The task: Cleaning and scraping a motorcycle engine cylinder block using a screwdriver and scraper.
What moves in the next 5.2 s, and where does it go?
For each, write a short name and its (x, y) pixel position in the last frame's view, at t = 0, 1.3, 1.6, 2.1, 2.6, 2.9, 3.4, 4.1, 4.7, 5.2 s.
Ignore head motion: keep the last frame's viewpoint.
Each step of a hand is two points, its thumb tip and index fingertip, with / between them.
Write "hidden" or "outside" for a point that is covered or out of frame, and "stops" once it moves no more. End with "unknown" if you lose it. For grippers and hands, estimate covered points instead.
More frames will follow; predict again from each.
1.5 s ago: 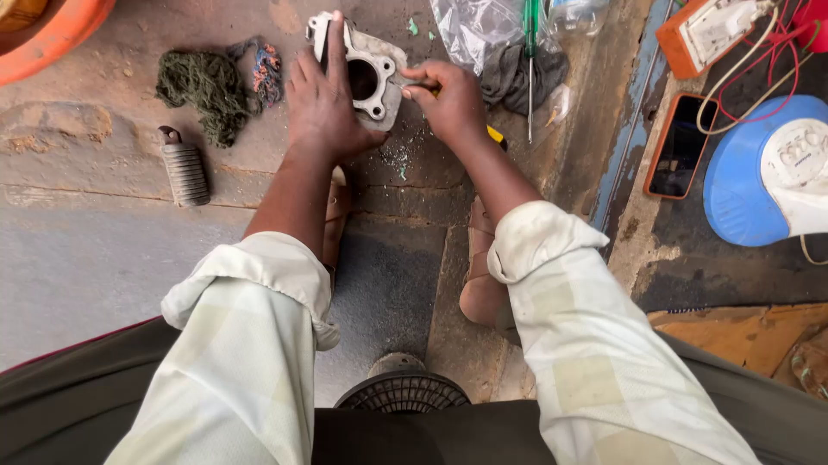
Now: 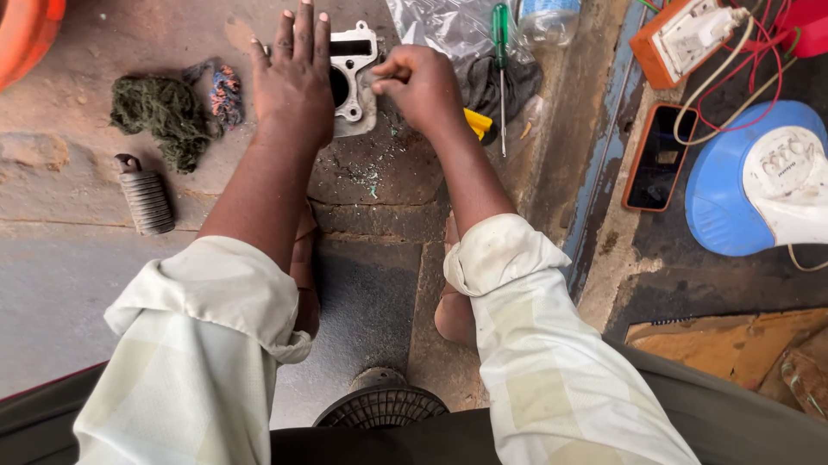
metal engine cylinder block: (342, 78) (355, 78) (357, 73) (353, 81) (339, 94) (344, 82) (349, 89) (347, 91) (354, 95) (349, 89)
yellow utility knife scraper: (474, 121) (480, 118) (492, 124) (453, 114) (556, 22) (502, 41) (431, 17) (418, 30) (394, 56) (396, 31)
left hand: (317, 105)/(320, 13) (341, 152)/(332, 6) (341, 150)/(332, 9) (370, 130)/(303, 12) (330, 109)/(332, 61) (348, 116)/(330, 52) (351, 132)/(336, 61) (352, 137)/(337, 59) (360, 137)/(332, 52) (359, 134)/(330, 73)
right hand: (375, 80)/(378, 74) (381, 90)/(390, 88) (382, 95)/(385, 93) (425, 51)/(432, 36) (469, 30)/(465, 19) (415, 54)/(412, 43) (366, 59)/(368, 48) (346, 62)/(352, 56) (329, 64)/(338, 64) (337, 62)/(341, 55)

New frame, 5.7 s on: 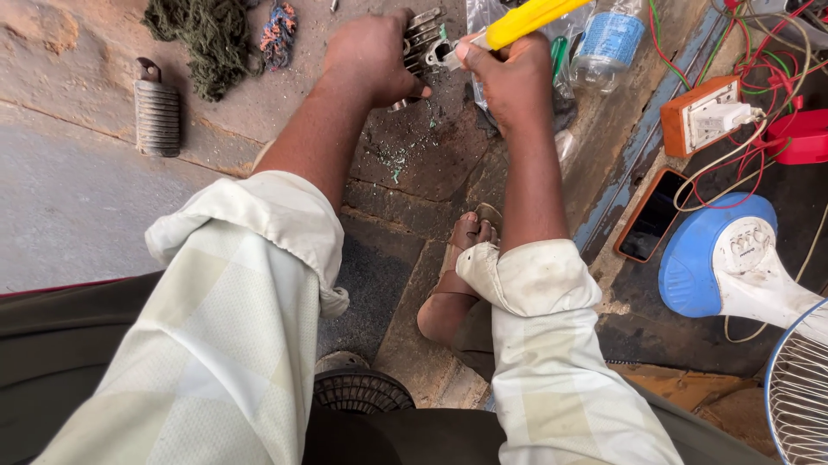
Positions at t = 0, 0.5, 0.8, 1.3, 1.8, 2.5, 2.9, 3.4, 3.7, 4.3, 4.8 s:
metal engine cylinder block: (422, 52) (424, 53) (419, 41) (416, 39) (400, 28) (402, 25) (405, 25) (412, 37) (420, 38) (403, 29) (406, 57)
yellow utility knife scraper: (528, 18) (534, 18) (528, 24) (536, 37) (513, 16) (517, 74) (540, 59) stops
green-handled screwdriver: (558, 62) (558, 62) (558, 62) (558, 62) (558, 62) (558, 62) (558, 62) (559, 95) (590, 20) (594, 107) (488, 166)
left hand: (423, 96)/(402, 32) (424, 97)/(407, 20) (398, 64)/(395, 44) (405, 74)/(414, 0) (396, 58)/outside (397, 58)/outside (402, 60)/outside (382, 72)/outside (398, 64)/outside (383, 58)/(413, 6) (389, 97)/(411, 3)
right hand: (461, 48)/(463, 44) (471, 48)/(475, 42) (483, 45)/(494, 31) (480, 58)/(485, 51) (464, 58)/(462, 44) (459, 70)/(456, 61) (507, 120)/(514, 115) (544, 123)/(549, 130) outside (521, 121)/(523, 111) (447, 151)/(451, 136)

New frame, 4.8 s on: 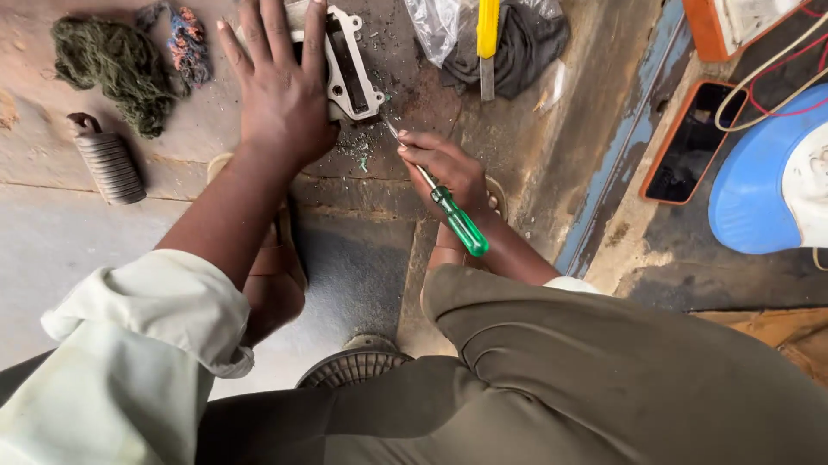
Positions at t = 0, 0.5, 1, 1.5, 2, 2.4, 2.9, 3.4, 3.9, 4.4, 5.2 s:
metal engine cylinder block: (331, 65) (336, 67) (338, 77) (335, 70) (343, 62) (345, 72) (339, 72) (338, 78) (338, 82) (337, 74) (337, 70)
green-handled screwdriver: (440, 194) (477, 266) (494, 264) (492, 267) (507, 281) (481, 285) (500, 297) (546, 301) (519, 276) (448, 273) (443, 294)
left hand: (328, 114)/(312, 1) (316, 99)/outside (337, 136)/(316, 33) (324, 110)/(317, 9) (322, 97)/outside (325, 111)/(326, 14) (321, 112)/(319, 13) (323, 99)/(324, 5) (324, 100)/(318, 1) (308, 92)/(315, 5) (312, 96)/outside
right hand: (406, 161)/(404, 147) (405, 180)/(404, 170) (413, 172)/(413, 163) (406, 172)/(407, 162) (414, 162)/(417, 159) (407, 175)/(407, 168) (414, 174)/(415, 166) (425, 172)/(422, 166) (403, 167)/(404, 158) (388, 182)/(378, 175) (384, 183)/(379, 176)

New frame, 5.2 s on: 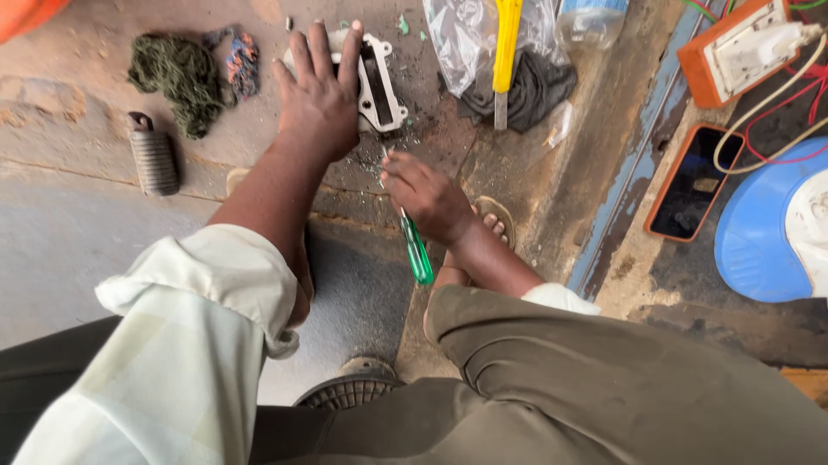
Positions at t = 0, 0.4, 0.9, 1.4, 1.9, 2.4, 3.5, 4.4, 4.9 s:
metal engine cylinder block: (360, 80) (361, 79) (352, 76) (354, 78) (356, 73) (354, 68) (357, 82) (359, 92) (351, 104)
green-handled screwdriver: (408, 226) (410, 230) (416, 215) (482, 156) (478, 95) (481, 142) (476, 140) (587, 100) (565, 98)
left hand: (336, 101)/(348, 18) (337, 110)/(347, 27) (341, 117)/(342, 22) (378, 128)/(297, 18) (377, 136)/(301, 23) (373, 129)/(299, 21) (373, 141)/(301, 28) (367, 148)/(300, 41) (327, 99)/(343, 114)
right hand: (390, 181)/(387, 173) (392, 190)/(387, 175) (408, 178)/(400, 167) (433, 132)/(435, 125) (420, 99)/(424, 95) (427, 119)/(427, 111) (425, 165)/(435, 175) (524, 148)/(549, 133) (511, 148)/(533, 131)

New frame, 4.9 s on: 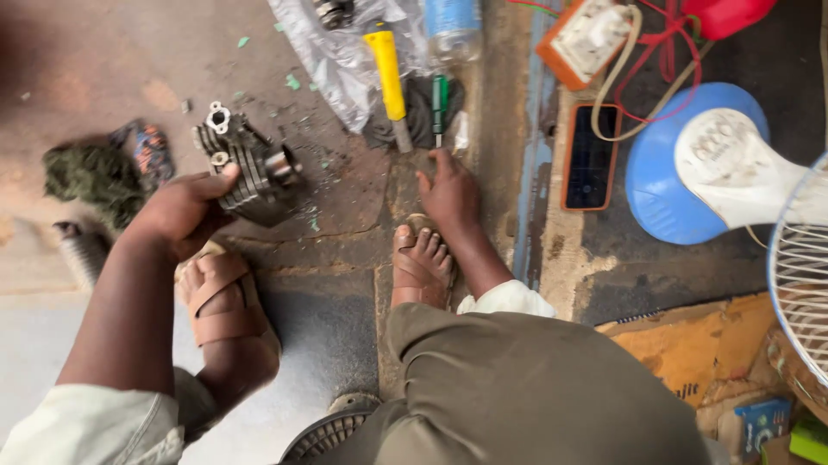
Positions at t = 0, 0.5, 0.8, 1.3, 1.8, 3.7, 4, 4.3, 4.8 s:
metal engine cylinder block: (248, 165) (224, 191) (225, 163) (257, 149) (270, 153) (270, 153) (270, 153) (270, 153) (269, 140)
yellow utility knife scraper: (388, 80) (388, 80) (396, 67) (445, 190) (473, 212) (415, 144) (488, 167) (449, 209) (370, 192)
dark green rag: (96, 181) (96, 181) (96, 181) (96, 181) (129, 157) hidden (211, 120) (177, 206) (185, 131)
left hand: (225, 164)/(248, 174) (208, 198)/(217, 176) (189, 149)/(184, 143) (258, 178)/(243, 90) (149, 161)/(111, 108) unknown
right hand: (418, 173)/(433, 155) (409, 135)/(421, 135) (414, 130)/(419, 130) (443, 119)/(445, 124) (447, 188)/(452, 166) (311, 94)/(348, 84) (385, 130)/(403, 103) (391, 177)/(391, 161) (329, 133)/(328, 106)

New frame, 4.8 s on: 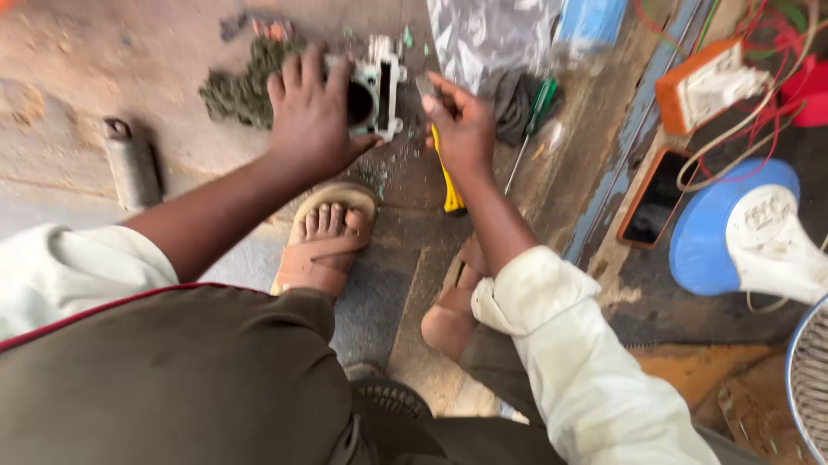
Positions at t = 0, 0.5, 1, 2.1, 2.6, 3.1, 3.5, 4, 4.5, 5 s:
metal engine cylinder block: (365, 96) (360, 117) (361, 113) (363, 104) (364, 104) (363, 109) (368, 113) stops
yellow utility knife scraper: (448, 174) (457, 169) (430, 144) (420, 133) (407, 140) (415, 115) (421, 124) (413, 144) (417, 134) (435, 127)
left hand: (375, 150)/(343, 55) (345, 155)/(357, 76) (354, 184)/(341, 71) (350, 161)/(352, 75) (361, 169)/(343, 72) (360, 176)/(339, 73) (355, 180)/(340, 73) (356, 176)/(340, 70) stops
right hand: (426, 105)/(431, 77) (430, 114)/(435, 84) (411, 127)/(412, 104) (408, 125)/(411, 96) (397, 121)/(395, 108) (403, 103)/(404, 93) (406, 105)/(405, 107) (397, 125)/(398, 123) (402, 115)/(402, 114) (414, 105)/(412, 102)

